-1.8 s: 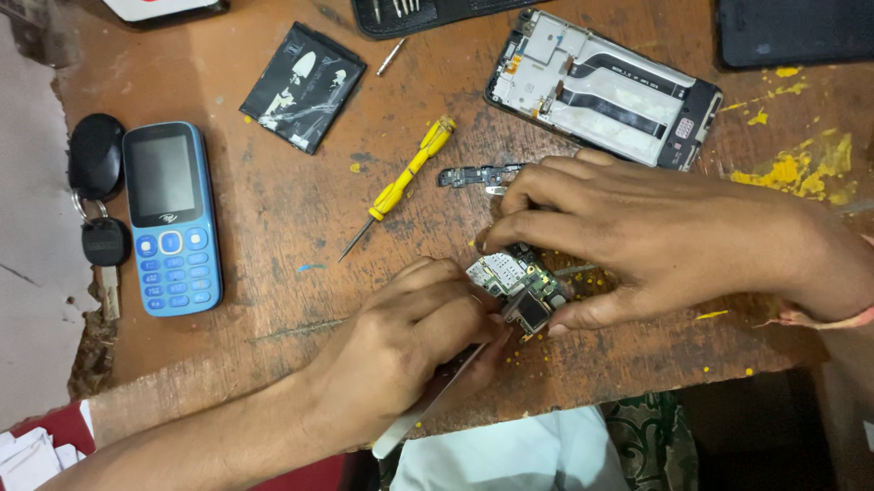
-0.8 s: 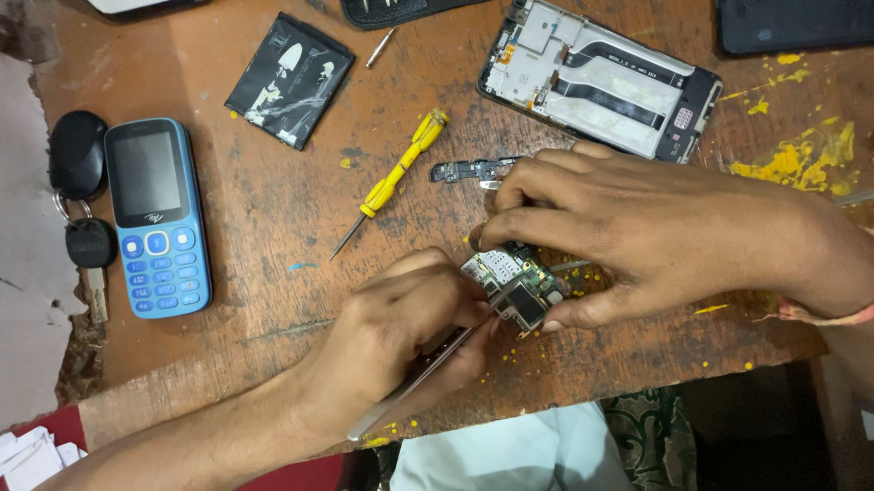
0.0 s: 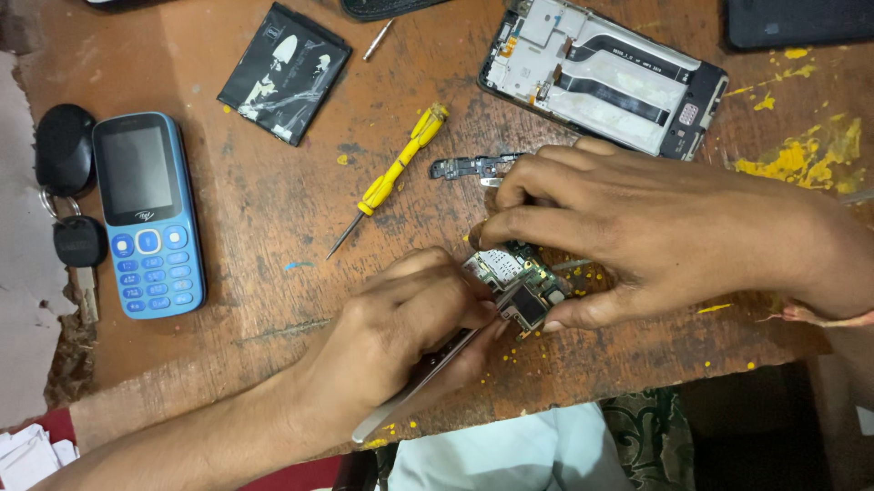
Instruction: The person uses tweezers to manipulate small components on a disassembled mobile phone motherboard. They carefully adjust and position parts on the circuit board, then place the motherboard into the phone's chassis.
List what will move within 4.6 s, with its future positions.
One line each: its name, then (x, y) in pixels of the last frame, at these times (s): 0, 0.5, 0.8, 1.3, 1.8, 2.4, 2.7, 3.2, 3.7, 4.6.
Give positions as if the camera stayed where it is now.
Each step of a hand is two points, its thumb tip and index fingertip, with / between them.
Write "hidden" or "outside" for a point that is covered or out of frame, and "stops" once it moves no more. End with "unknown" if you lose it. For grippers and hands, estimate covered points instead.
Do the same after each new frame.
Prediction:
metal tweezers: (434, 366) (436, 365) (427, 371) (429, 414) (406, 352) (421, 358) (424, 352) (428, 356) (435, 363) (424, 352)
left hand: (490, 337)/(480, 325) (491, 341)/(483, 326) (492, 334)/(476, 324) (468, 367)/(478, 348) (460, 319)/(442, 310) (475, 311)/(458, 296) (481, 311)/(460, 295) (479, 318)/(467, 303) (478, 320)/(466, 307) (480, 310)/(462, 292)
right hand: (562, 331)/(491, 237) (562, 332)/(488, 239) (566, 331)/(495, 230) (574, 329)/(516, 207) (567, 338)/(511, 219) stops

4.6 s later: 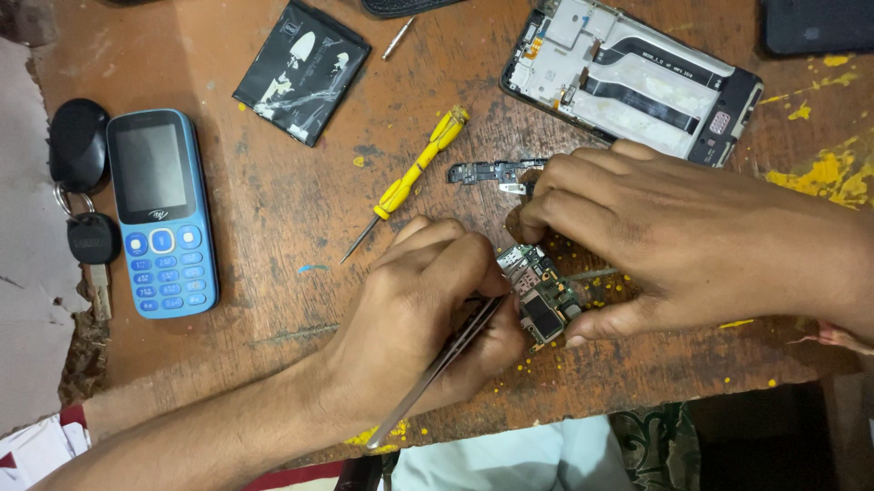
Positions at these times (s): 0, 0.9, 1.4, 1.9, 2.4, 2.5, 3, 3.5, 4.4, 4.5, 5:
metal tweezers: (447, 357) (447, 356) (447, 352) (449, 362) (446, 359) (448, 360) (448, 367) (441, 360) (448, 363) (447, 364) (415, 356)
left hand: (504, 316)/(488, 298) (507, 315)/(488, 302) (504, 317)/(491, 300) (498, 325)/(495, 306) (503, 317)/(486, 306) (503, 317)/(486, 306) (504, 322)/(494, 307) (498, 321)/(481, 301) (497, 321)/(492, 305) (497, 319)/(491, 306) (478, 296)/(463, 281)
right hand: (582, 347)/(535, 228) (585, 352)/(539, 229) (602, 358)/(535, 237) (593, 354)/(536, 236) (576, 349)/(539, 228) (574, 348)/(539, 231) stops

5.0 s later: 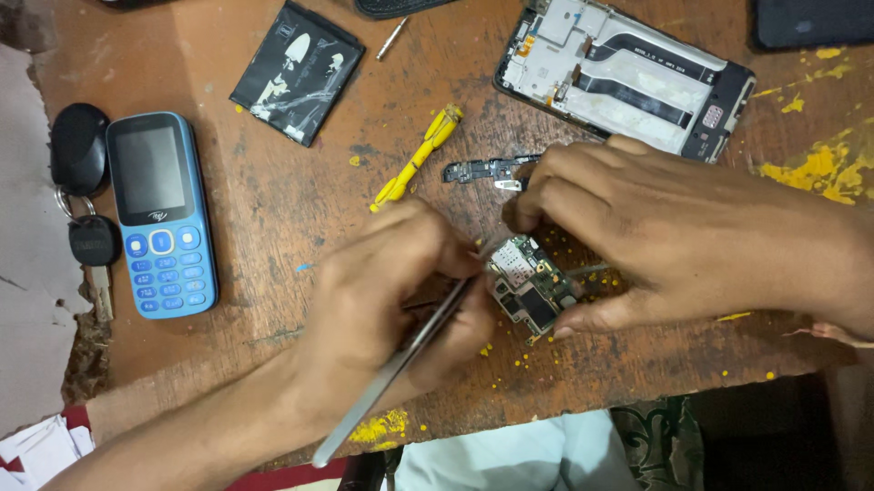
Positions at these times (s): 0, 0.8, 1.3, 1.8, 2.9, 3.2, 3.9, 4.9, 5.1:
metal tweezers: (411, 349) (429, 339) (429, 343) (428, 344) (435, 337) (448, 355) (438, 343) stops
left hand: (474, 289)/(458, 274) (485, 303)/(474, 286) (486, 305)/(478, 291) (486, 297)/(475, 290) (482, 306)/(472, 288) (489, 320)/(485, 302) (483, 305)/(475, 292) (483, 321)/(475, 302) (483, 311)/(477, 296)

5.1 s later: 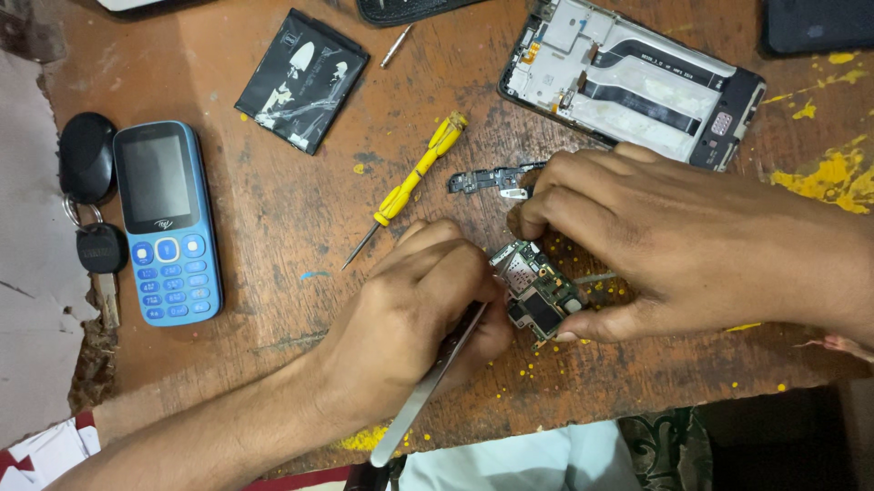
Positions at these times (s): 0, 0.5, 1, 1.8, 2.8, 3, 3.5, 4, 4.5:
metal tweezers: (447, 355) (454, 359) (396, 366) (414, 363) (413, 364) (415, 364) (417, 365) (400, 358) (395, 347)
left hand: (487, 321)/(481, 307) (491, 330)/(481, 314) (462, 329)/(430, 319) (466, 344)/(459, 323) (470, 345)/(466, 317) (470, 343)/(466, 316) (466, 349)/(461, 325) (466, 342)/(454, 322) (471, 328)/(443, 319)
right hand: (573, 344)/(542, 230) (576, 342)/(539, 227) (573, 339)/(528, 221) (567, 342)/(523, 226) stops

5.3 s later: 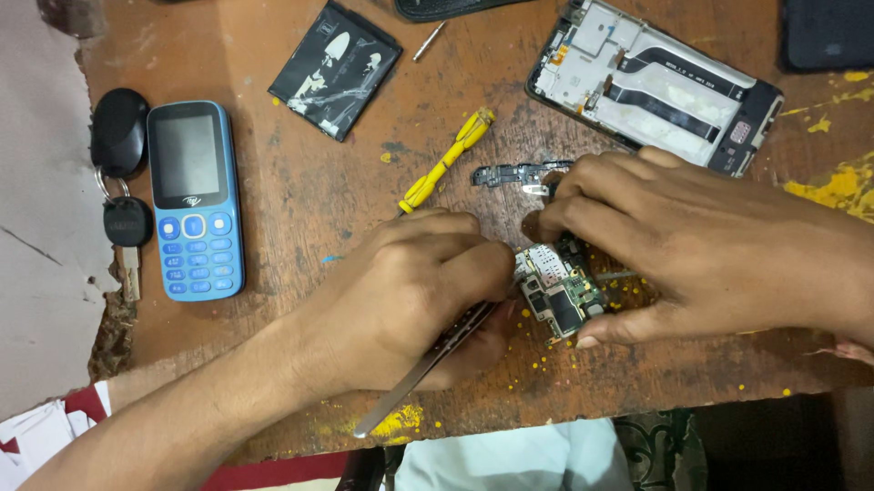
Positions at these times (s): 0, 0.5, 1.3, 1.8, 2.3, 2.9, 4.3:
metal tweezers: (444, 349) (441, 361) (448, 358) (446, 367) (451, 379) (434, 380) (451, 364)
left hand: (491, 333)/(485, 301) (489, 346)/(482, 316) (498, 343)/(482, 307) (498, 343)/(481, 310) (502, 354)/(486, 317) (493, 351)/(486, 318) (512, 347)/(497, 320)
right hand: (593, 349)/(544, 220) (596, 344)/(551, 222) (593, 344)/(550, 222) (595, 342)/(551, 221) (595, 341)/(556, 221) (592, 344)/(554, 222) (601, 333)/(549, 220)

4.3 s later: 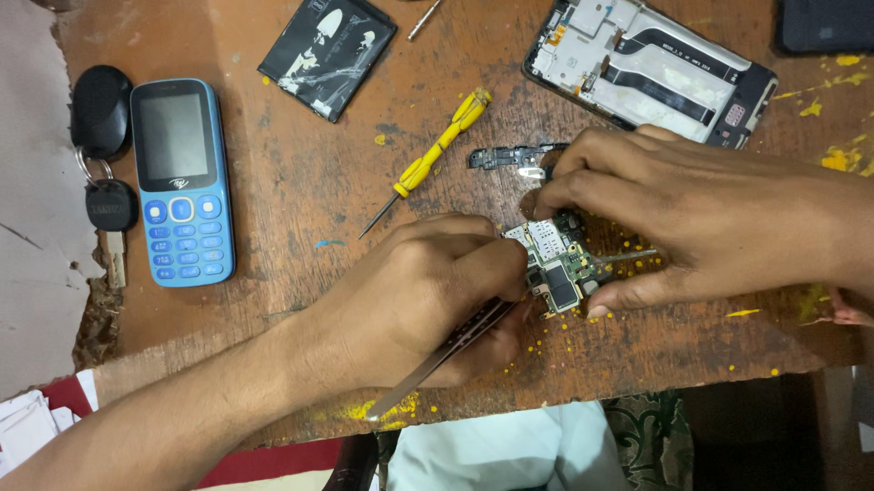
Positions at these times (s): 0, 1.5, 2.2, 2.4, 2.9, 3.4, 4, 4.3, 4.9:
metal tweezers: (452, 348) (451, 339) (448, 354) (445, 353) (444, 344) (444, 336) (442, 332) (440, 326) (451, 353)
left hand: (513, 330)/(498, 304) (523, 317)/(486, 308) (505, 337)/(497, 312) (494, 333)/(482, 307) (501, 324)/(488, 300) (497, 323)/(487, 293) (495, 327)/(484, 296) (498, 319)/(491, 298) (520, 325)/(514, 299)
right hand: (596, 317)/(545, 206) (575, 325)/(538, 204) (583, 320)/(542, 203) (586, 320)/(541, 201) (583, 325)/(531, 204) (584, 322)/(541, 203) (584, 324)/(537, 201) (580, 328)/(537, 206) (605, 313)/(543, 211)

